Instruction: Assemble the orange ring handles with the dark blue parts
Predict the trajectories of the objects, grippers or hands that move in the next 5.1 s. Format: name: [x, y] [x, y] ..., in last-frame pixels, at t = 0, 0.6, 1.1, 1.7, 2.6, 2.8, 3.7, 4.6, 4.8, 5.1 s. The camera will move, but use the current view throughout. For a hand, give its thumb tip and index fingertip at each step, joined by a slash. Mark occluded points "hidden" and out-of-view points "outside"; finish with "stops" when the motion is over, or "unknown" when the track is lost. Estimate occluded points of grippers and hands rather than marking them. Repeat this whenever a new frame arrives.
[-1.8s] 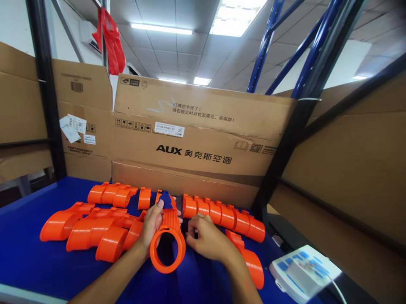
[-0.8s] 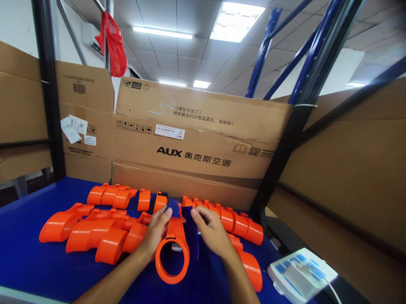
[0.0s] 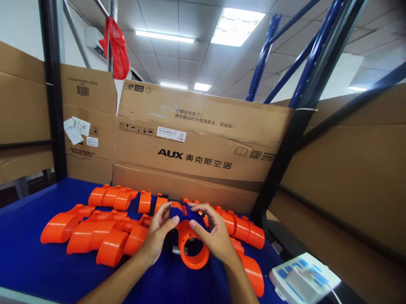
orange ring handle: [190, 239] [188, 232] [176, 217] [175, 217] [193, 219] [188, 218] [177, 182] [148, 196] [147, 200] [146, 202]
orange ring handle: [145, 202] [145, 202] [145, 202] [145, 202] [145, 202] [145, 202] [145, 202] [137, 180] [137, 184] [140, 185]
dark blue plastic part: [188, 216] [191, 217] [190, 220] [188, 220] [203, 193] [200, 199] hidden hidden hidden hidden
left hand: [178, 215]/[175, 204] [178, 220]/[173, 199] [179, 216]/[174, 200] [178, 215]/[172, 202] [193, 246]/[189, 205] [183, 234]/[190, 201] [144, 201]/[153, 184] [130, 193]/[146, 174] [130, 195]/[148, 177] [133, 198]/[150, 180]
right hand: [191, 219]/[193, 210] [188, 221]/[188, 206] [184, 228]/[187, 203] [183, 229]/[186, 203] [207, 204]/[196, 205] [213, 204]/[193, 205] [180, 195]/[177, 172] [151, 208]/[152, 190] [149, 211]/[150, 193] [153, 204]/[152, 193]

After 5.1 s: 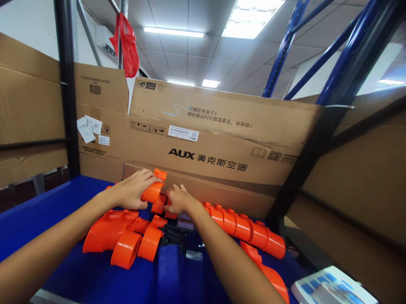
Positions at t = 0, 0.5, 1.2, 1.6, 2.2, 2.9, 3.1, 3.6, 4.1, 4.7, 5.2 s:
orange ring handle: [154, 187] [194, 212] [190, 234] [193, 240] [193, 242] [192, 240] [191, 240] [190, 237] [189, 236] [191, 238] [193, 244]
small metal blade: hidden hidden hidden hidden [209, 242] [213, 207] [212, 204] [211, 204] [210, 205] [208, 205] [199, 205]
left hand: [145, 200]/[163, 182] [188, 232]/[206, 201] [192, 208]/[192, 202] [193, 213]/[191, 201] [194, 214]/[190, 200] [192, 212]/[189, 202] [192, 212]/[189, 203] [188, 209]/[188, 204] [189, 209]/[191, 210] [190, 210]/[191, 203] [196, 214]/[194, 202]
right hand: [164, 206]/[164, 195] [201, 182]/[196, 187] [213, 216]/[211, 224] [216, 231]/[215, 240] [218, 242]/[216, 243] [217, 207]/[216, 211] [218, 204]/[216, 209] [214, 206]/[212, 206] [213, 205]/[210, 207] [212, 207]/[206, 208] [203, 212]/[197, 211]

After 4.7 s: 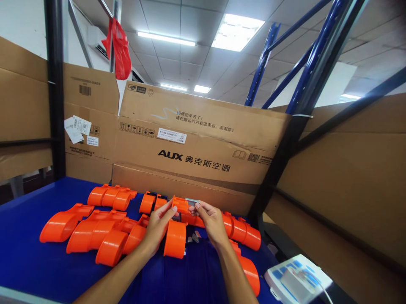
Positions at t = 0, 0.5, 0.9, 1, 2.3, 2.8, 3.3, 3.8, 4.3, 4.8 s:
orange ring handle: [176, 232] [176, 237] [165, 226] [164, 225] [164, 229] [176, 238] [176, 242] [168, 239] [168, 240] [172, 241]
small metal blade: [192, 202] [184, 202] [175, 195] [173, 193] [175, 191] hidden hidden hidden hidden hidden
small black roller: hidden hidden hidden hidden hidden [184, 203] [179, 206] [174, 202] [175, 202] [177, 204]
left hand: [176, 206]/[177, 201] [180, 210]/[180, 199] [167, 200]/[169, 206] [165, 198]/[167, 206] [165, 199]/[166, 200] [177, 208]/[175, 200] [180, 214]/[177, 204] [173, 211]/[168, 207] [174, 212]/[170, 207] [178, 209]/[175, 207]
right hand: [196, 203]/[191, 204] [188, 208]/[182, 208] [187, 222]/[186, 224] [186, 228]/[185, 230] [178, 221]/[179, 219] [192, 207]/[192, 204] [187, 211]/[185, 203] [184, 230]/[181, 227] [186, 233]/[182, 232] [197, 204]/[198, 205]

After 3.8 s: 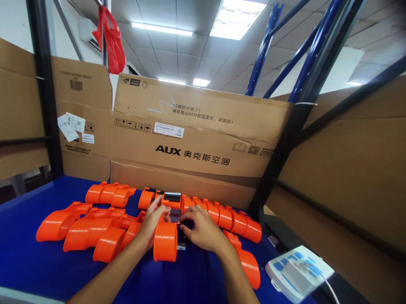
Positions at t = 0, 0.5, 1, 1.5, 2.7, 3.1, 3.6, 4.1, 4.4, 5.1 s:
orange ring handle: [166, 235] [167, 235] [170, 237] [172, 238] [174, 239] [174, 247] [172, 251] [173, 251] [170, 244] [171, 244]
dark blue plastic part: hidden hidden [191, 201] [189, 204] [189, 205] [187, 210] [178, 208] [177, 209] [171, 204] [172, 204]
small black roller: [172, 197] [173, 197] [175, 199] [176, 201] [177, 200] [180, 205] hidden hidden hidden hidden
left hand: [171, 206]/[166, 202] [172, 208]/[168, 202] [175, 204]/[173, 202] [178, 205]/[176, 202] [178, 205]/[178, 203] [183, 213]/[178, 192] [183, 211]/[185, 199] [179, 207]/[181, 207] [173, 202]/[175, 200] [173, 202]/[175, 199]
right hand: [183, 225]/[180, 222] [185, 228]/[181, 227] [195, 199]/[196, 199] [188, 208]/[190, 212] [192, 205]/[192, 210] [191, 202]/[185, 196] [182, 205]/[187, 206] [195, 217]/[197, 226] [193, 240]/[197, 238] [193, 248]/[191, 238]

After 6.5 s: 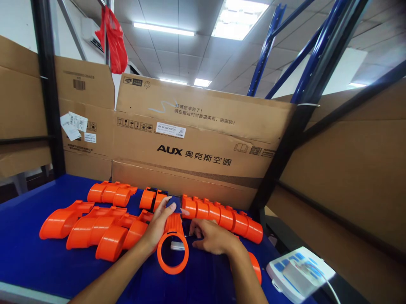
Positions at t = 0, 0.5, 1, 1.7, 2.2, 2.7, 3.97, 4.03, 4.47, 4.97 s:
orange ring handle: [173, 244] [173, 244] [178, 255] [182, 238] [188, 228] [180, 221] [171, 204] [171, 204] [196, 202] [181, 203]
dark blue plastic part: [174, 204] [174, 205] [179, 211] [180, 202] [186, 205] [187, 208] [183, 211] [183, 211] [203, 183] [198, 192]
left hand: [175, 203]/[177, 200] [175, 203]/[179, 200] [180, 207]/[185, 204] [171, 200]/[175, 196] [174, 203]/[170, 192] [170, 206]/[166, 189] [173, 203]/[165, 193] [173, 203]/[165, 193] [187, 224]/[181, 192] [173, 214]/[175, 188]
right hand: [197, 245]/[192, 235] [201, 223]/[196, 221] [194, 204]/[192, 200] [189, 206]/[188, 197] [188, 210]/[187, 195] [184, 216]/[186, 194] [182, 218]/[186, 195] [182, 218]/[186, 196] [208, 198]/[205, 188] [202, 196]/[187, 196]

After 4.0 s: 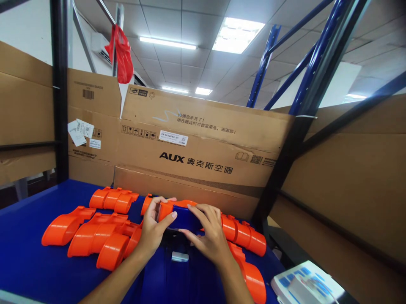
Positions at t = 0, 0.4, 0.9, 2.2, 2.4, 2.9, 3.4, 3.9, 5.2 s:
orange ring handle: [174, 213] [198, 211] [184, 212] [135, 204] stops
orange ring handle: [114, 250] [114, 250] [114, 250] [114, 250] [114, 250] [116, 251] [123, 223] [182, 242] [175, 242]
dark blue plastic part: [185, 220] [205, 192] [200, 200] hidden hidden hidden hidden hidden hidden
left hand: [175, 211]/[167, 201] [189, 233]/[183, 200] [174, 223]/[178, 196] [129, 210]/[143, 193] [125, 213]/[139, 199] [104, 266]/[134, 233] [114, 235]/[139, 211] [172, 262]/[193, 244] [175, 212]/[175, 214]
right hand: [184, 227]/[188, 204] [210, 207]/[207, 196] [204, 205]/[189, 204] [207, 205]/[194, 206] [209, 204]/[195, 207] [208, 204]/[195, 207] [205, 206]/[194, 208] [198, 207]/[191, 210] [187, 254]/[189, 251]

